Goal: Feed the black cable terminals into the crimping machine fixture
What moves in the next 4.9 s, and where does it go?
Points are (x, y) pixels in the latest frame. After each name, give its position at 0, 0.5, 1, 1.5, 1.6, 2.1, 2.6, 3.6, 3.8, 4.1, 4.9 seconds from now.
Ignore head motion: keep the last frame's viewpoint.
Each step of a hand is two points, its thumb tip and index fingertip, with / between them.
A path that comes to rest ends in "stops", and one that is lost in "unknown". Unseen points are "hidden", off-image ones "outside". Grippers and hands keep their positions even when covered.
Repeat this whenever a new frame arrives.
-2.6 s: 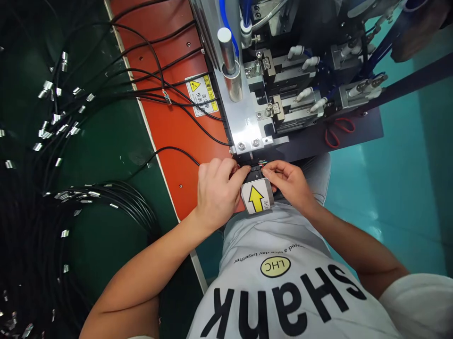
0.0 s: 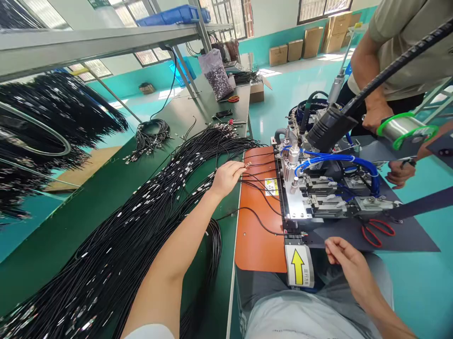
black cable with metal plug: (221, 169) (215, 195) (213, 205) (215, 204) (218, 198) (221, 146) hidden hidden hidden hidden hidden
left hand: (245, 170)/(249, 170) (234, 203)/(238, 201) (226, 215)/(228, 201) (229, 209)/(230, 197) (228, 199)/(233, 193) (243, 138)/(237, 129) unknown
right hand: (328, 246)/(327, 249) (242, 191)/(244, 200) (230, 199)/(234, 211) (235, 196)/(237, 207) (240, 195)/(241, 205) (249, 253)/(247, 255) (253, 254)/(249, 254) (252, 262)/(251, 265) (252, 262)/(251, 266) (251, 262)/(251, 267) (279, 310)/(277, 310)

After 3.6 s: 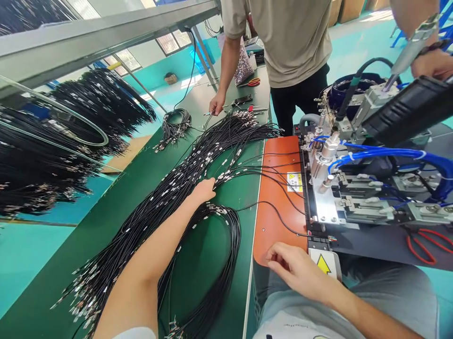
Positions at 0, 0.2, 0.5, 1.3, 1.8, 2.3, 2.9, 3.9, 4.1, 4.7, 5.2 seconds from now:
left hand: (217, 190)/(214, 185) (222, 186)/(219, 181) (224, 188)/(222, 179) (289, 233)/(306, 225) (292, 240)/(310, 233) (293, 241)/(311, 234) (294, 241)/(311, 234) (245, 240)/(251, 244) (239, 236)/(245, 242) (256, 243)/(253, 244) (276, 242)/(269, 246)
right hand: (272, 263)/(270, 267) (272, 264)/(271, 267) (271, 264)/(271, 268) (301, 318)/(298, 317) (313, 313)/(310, 314) (315, 319)/(313, 321) (317, 327)/(313, 327) (309, 335)/outside (312, 329)/(311, 336) (309, 296)/(299, 276) (316, 288)/(315, 251)

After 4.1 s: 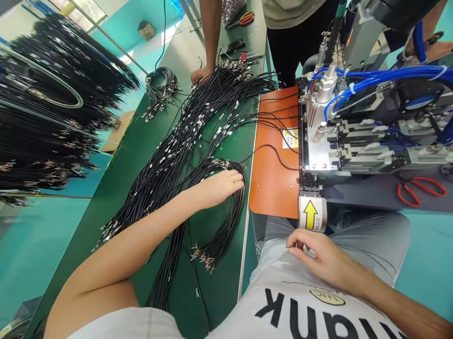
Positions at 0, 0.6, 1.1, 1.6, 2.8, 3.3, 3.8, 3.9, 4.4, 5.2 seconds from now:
black cable with terminal: hidden (242, 184) (240, 189) (251, 186) (257, 181) stops
left hand: (231, 187)/(238, 192) (245, 188)/(242, 190) (264, 188)/(259, 192) (316, 210)/(320, 205) (326, 198)/(326, 200) (332, 191)/(325, 195) (330, 196)/(328, 197) (328, 195)/(325, 196) stops
right hand: (293, 249)/(292, 254) (292, 226)/(285, 213) (299, 219)/(302, 192) (322, 205)/(319, 202) (331, 198)/(330, 198) (327, 203)/(328, 206) (328, 201)/(329, 205) (328, 201)/(328, 205) stops

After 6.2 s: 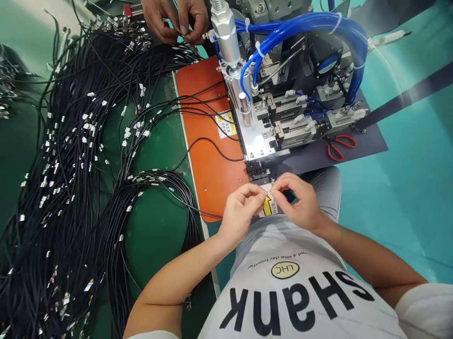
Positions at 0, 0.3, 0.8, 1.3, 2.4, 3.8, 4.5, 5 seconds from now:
black cable with terminal: (180, 202) (181, 203) (182, 204) (184, 202) (194, 184) (194, 182) (192, 184) (190, 183)
left hand: (263, 191)/(262, 195) (263, 191)/(262, 195) (264, 191)/(262, 195) (268, 193)/(266, 195) (251, 179)/(261, 171) stops
right hand: (272, 195)/(273, 199) (272, 192)/(269, 192) (268, 192)/(268, 192) (274, 189)/(273, 194) (269, 166)/(271, 169) (270, 166)/(271, 170) (271, 167)/(272, 171) (268, 166)/(269, 168)

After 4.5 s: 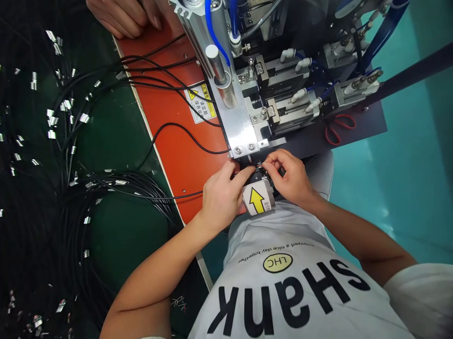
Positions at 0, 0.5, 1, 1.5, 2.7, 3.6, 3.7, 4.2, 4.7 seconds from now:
black cable with terminal: (156, 199) (151, 199) (154, 199) (151, 200) (138, 171) (84, 129) (74, 138) (69, 142) (69, 142)
curved bundle of black cables: (127, 182) (127, 182) (127, 182) (127, 182) (127, 182) (127, 182) (127, 182) (127, 195) (116, 199)
left hand: (244, 179)/(252, 168) (242, 179)/(250, 171) (242, 180)/(249, 170) (242, 181)/(251, 171) (223, 205)/(222, 181) (103, 150)/(97, 142) (97, 156)/(98, 157) (121, 209)/(139, 197) (92, 222)/(127, 193)
right hand: (264, 164)/(266, 168) (261, 162)/(262, 164) (262, 161)/(265, 166) (269, 165)/(264, 163) (277, 153)/(269, 165) (300, 168)/(294, 167) (308, 168)/(302, 166) (240, 243)/(240, 242) (144, 234)/(136, 231)

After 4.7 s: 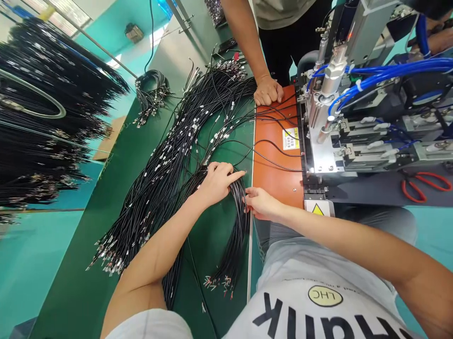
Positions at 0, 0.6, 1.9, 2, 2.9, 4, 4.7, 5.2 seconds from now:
black cable with terminal: hidden (235, 184) (246, 172) (244, 173) (249, 173) (274, 167) stops
curved bundle of black cables: (230, 177) (217, 179) (232, 180) (233, 177) (235, 173) stops
left hand: (225, 182)/(243, 174) (214, 177)/(229, 178) (232, 186)/(241, 181) (227, 185)/(237, 180) (242, 168)/(233, 142) (332, 202)/(332, 194) (329, 200)/(328, 190) (331, 201)/(334, 195)
right hand: (242, 200)/(238, 197) (234, 206)/(238, 207) (254, 195)/(251, 189) (253, 203)/(251, 199) (273, 201)/(263, 208) (344, 194)/(342, 197) (335, 202)/(335, 203) (335, 200)/(333, 203)

